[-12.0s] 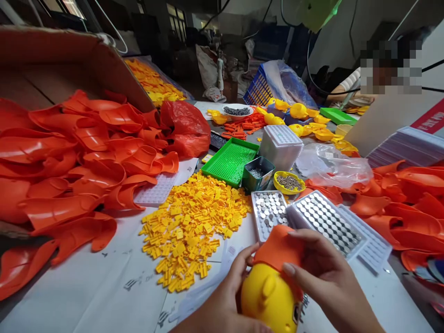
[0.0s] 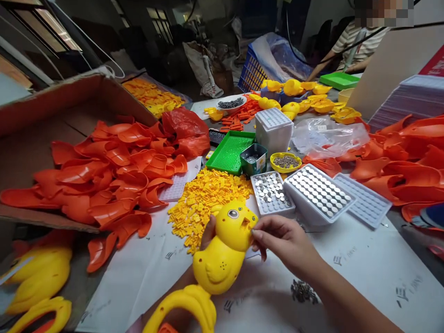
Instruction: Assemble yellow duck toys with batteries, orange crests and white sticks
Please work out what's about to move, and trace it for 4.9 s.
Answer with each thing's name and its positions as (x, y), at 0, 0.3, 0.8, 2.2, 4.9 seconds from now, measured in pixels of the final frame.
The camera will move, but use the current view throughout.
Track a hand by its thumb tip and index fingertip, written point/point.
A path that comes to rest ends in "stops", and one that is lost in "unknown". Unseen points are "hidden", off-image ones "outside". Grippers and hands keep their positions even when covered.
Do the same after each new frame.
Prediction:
yellow duck toy: (219, 261) (233, 263) (230, 258) (236, 246) hidden
left hand: (210, 215)/(246, 227) (225, 232)/(245, 229) (223, 233)/(238, 226) (224, 230)/(237, 226) unknown
right hand: (254, 231)/(256, 233) (256, 231)/(256, 231) (281, 213)/(274, 210) (296, 212)/(283, 212) (256, 231)/(254, 235)

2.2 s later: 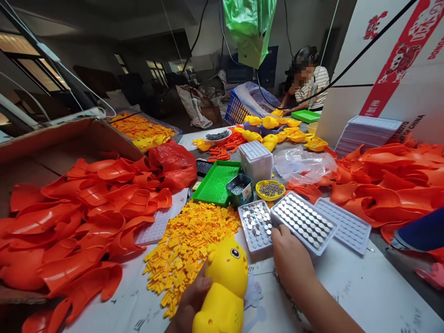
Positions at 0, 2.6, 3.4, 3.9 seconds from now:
yellow duck toy: (223, 298) hidden (213, 317) (166, 285)
right hand: (286, 245)/(274, 245) (244, 277)/(242, 282) (241, 292)/(242, 290) (242, 293)/(234, 259)

